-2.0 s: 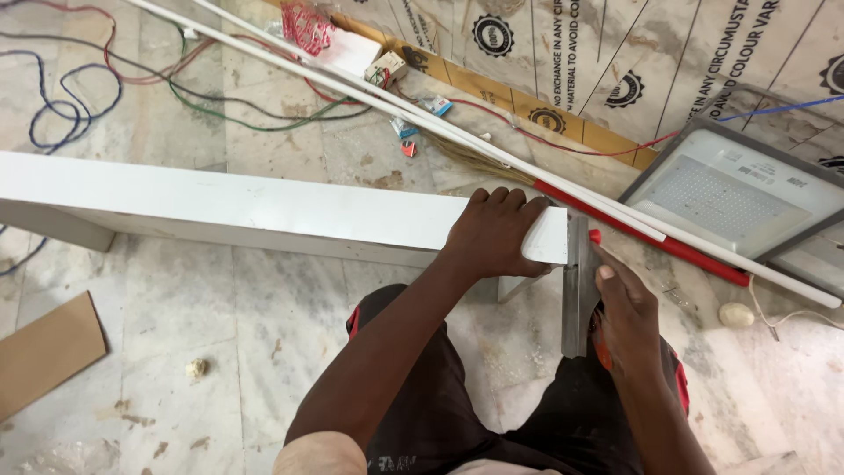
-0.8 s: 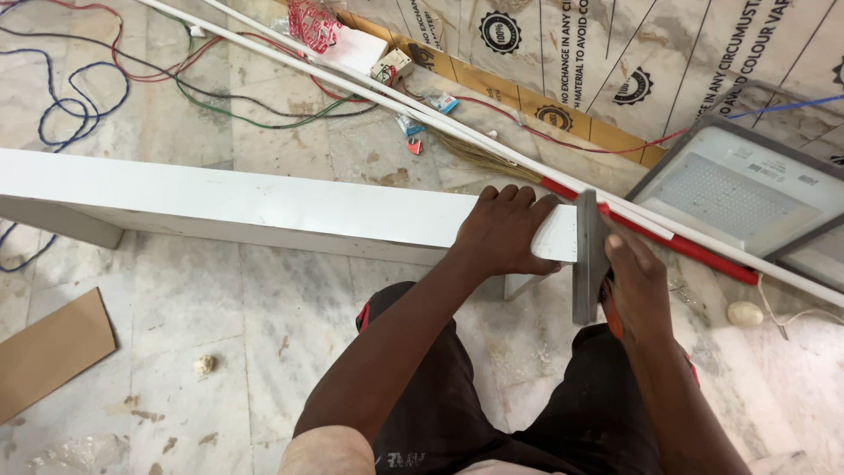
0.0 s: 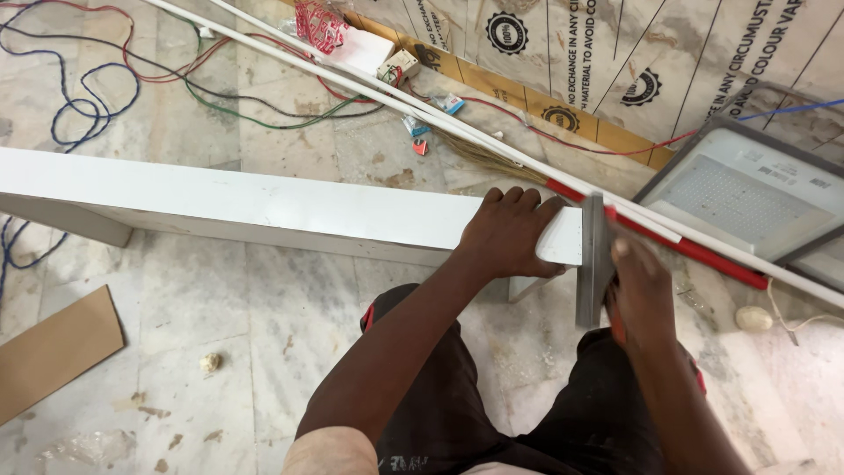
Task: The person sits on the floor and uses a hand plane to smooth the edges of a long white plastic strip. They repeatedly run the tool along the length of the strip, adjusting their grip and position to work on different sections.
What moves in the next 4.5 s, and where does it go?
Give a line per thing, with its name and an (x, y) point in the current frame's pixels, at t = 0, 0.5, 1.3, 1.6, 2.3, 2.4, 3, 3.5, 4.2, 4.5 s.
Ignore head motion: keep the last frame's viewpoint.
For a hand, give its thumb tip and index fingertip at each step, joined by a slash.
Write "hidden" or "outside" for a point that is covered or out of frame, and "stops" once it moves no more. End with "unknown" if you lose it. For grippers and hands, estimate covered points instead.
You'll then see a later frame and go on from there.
grey metal hand plane with red-orange handle: (595, 261) (591, 284) (590, 285) (588, 286) (591, 284) (593, 267) (592, 278) (591, 280) (593, 266) (593, 256)
right hand: (618, 245)/(605, 228) (617, 251)/(604, 232) (615, 260)/(604, 238) (614, 263)/(602, 240) (615, 248)/(603, 230) (616, 248)/(603, 231) (617, 248)/(607, 233) (617, 243)/(604, 229) (616, 236)/(601, 223) (615, 232)/(601, 217)

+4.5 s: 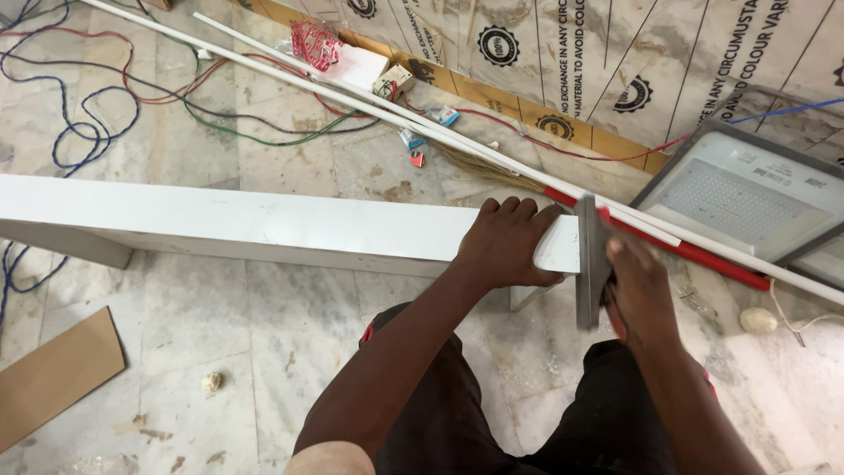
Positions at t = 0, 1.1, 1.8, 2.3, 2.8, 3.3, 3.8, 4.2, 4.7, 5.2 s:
grey metal hand plane with red-orange handle: (592, 261) (590, 280) (590, 276) (591, 248) (590, 241) (590, 242) (589, 231) (617, 263) (604, 273) (591, 268)
left hand: (556, 281)/(552, 211) (555, 279)/(550, 209) (555, 282)/(551, 210) (555, 282)/(552, 212) (557, 282)/(554, 211) (556, 281)/(553, 211) (552, 280)/(551, 211) (553, 285)/(550, 204) (545, 286)/(575, 213) (526, 280)/(558, 237)
right hand: (613, 237)/(599, 221) (612, 241)/(597, 226) (612, 240)/(598, 224) (612, 240)/(595, 225) (613, 230)/(598, 215) (611, 229)/(595, 215) (609, 213)/(595, 198) (650, 239)/(616, 217) (637, 253)/(603, 232) (619, 249)/(595, 232)

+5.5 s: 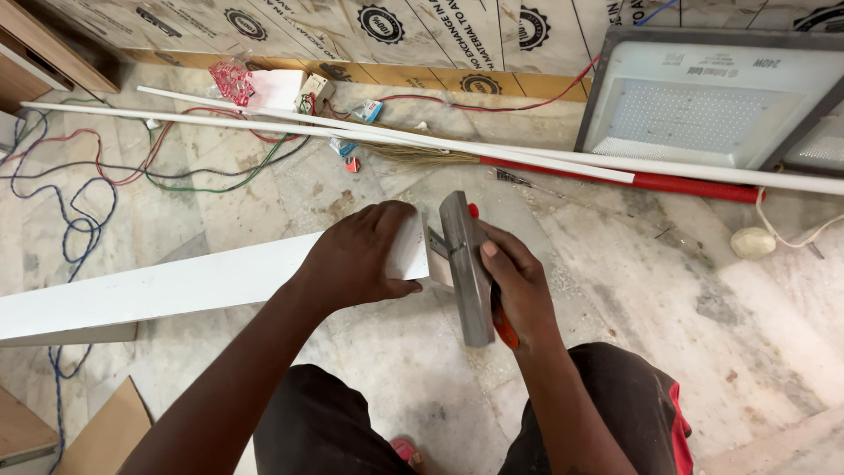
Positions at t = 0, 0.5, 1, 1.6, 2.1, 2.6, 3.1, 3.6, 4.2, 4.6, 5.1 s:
grey metal hand plane with red-orange handle: (470, 268) (463, 289) (460, 290) (469, 292) (464, 277) (464, 267) (450, 239) (466, 259) (471, 265) (468, 251) (459, 206)
right hand: (487, 245)/(475, 226) (480, 270)/(471, 248) (471, 272)/(467, 248) (476, 266)/(473, 242) (476, 259)/(472, 236) (471, 242)/(469, 224) (454, 219)/(453, 201) (465, 215)/(465, 202) (472, 218)/(469, 207) (468, 211)/(467, 205) (465, 181)/(461, 167)

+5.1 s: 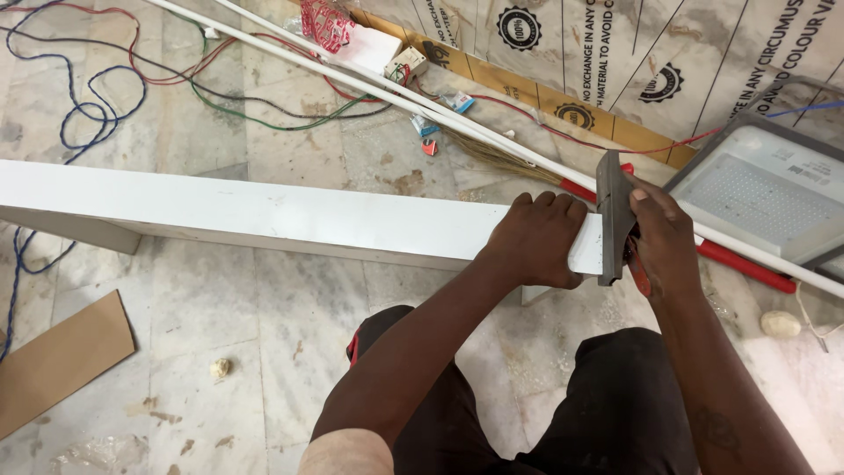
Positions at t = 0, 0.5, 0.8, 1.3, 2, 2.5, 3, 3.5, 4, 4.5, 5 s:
grey metal hand plane with red-orange handle: (613, 218) (615, 246) (614, 212) (614, 216) (611, 214) (610, 264) (612, 234) (613, 254) (613, 276) (613, 259) (626, 214)
right hand: (639, 198)/(622, 184) (636, 223)/(620, 206) (638, 194)/(622, 178) (637, 200)/(622, 184) (636, 201)/(622, 187) (633, 236)/(618, 218) (635, 216)/(618, 202) (636, 235)/(621, 217) (638, 240)/(620, 220) (639, 236)/(621, 218) (657, 198)/(638, 180)

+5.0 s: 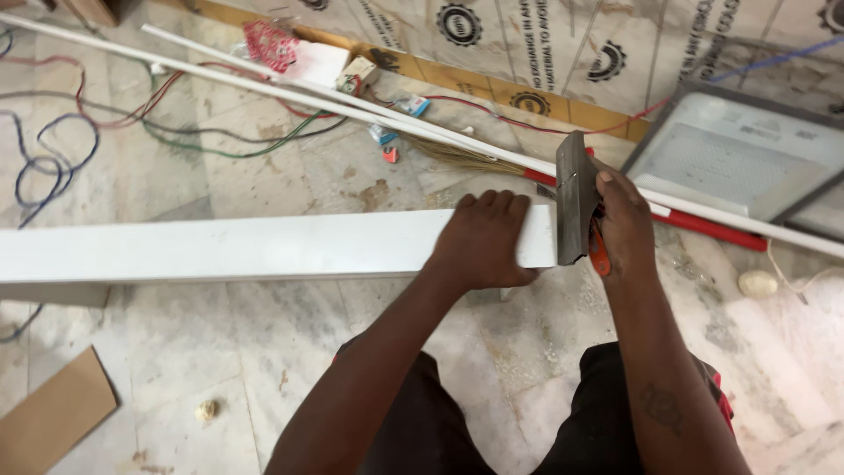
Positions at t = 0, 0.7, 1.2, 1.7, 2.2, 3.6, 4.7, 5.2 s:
grey metal hand plane with red-orange handle: (576, 199) (603, 230) (583, 237) (572, 241) (556, 259) (568, 265) stops
left hand: (531, 274)/(516, 209) (509, 236)/(527, 200) (508, 230)/(526, 205) (518, 231)/(533, 221) (515, 259)/(531, 185) (514, 256)/(502, 196) stops
right hand: (602, 180)/(584, 164) (639, 203)/(606, 188) (612, 210)/(584, 200) (598, 215)/(571, 206) (582, 234)/(558, 221) (590, 246)/(577, 233) (591, 244)/(577, 231) (591, 229)/(578, 220)

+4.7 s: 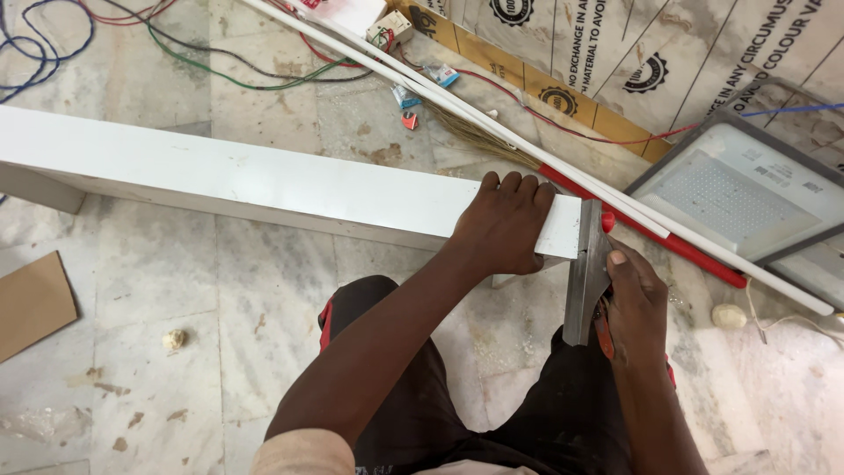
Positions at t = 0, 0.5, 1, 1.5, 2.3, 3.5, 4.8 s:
grey metal hand plane with red-orange handle: (588, 272) (588, 272) (592, 255) (592, 272) (593, 225) (674, 248) (641, 276)
left hand: (534, 257)/(536, 195) (536, 256)/(537, 197) (538, 258)/(541, 197) (538, 257)/(543, 199) (538, 260)/(541, 203) (547, 221)/(562, 209) (632, 198)/(670, 183)
right hand: (616, 261)/(600, 245) (620, 246)/(604, 233) (619, 251)/(604, 239) (624, 247)/(605, 238) (620, 211)/(599, 214) (716, 239)/(669, 218) (676, 240)/(653, 199)

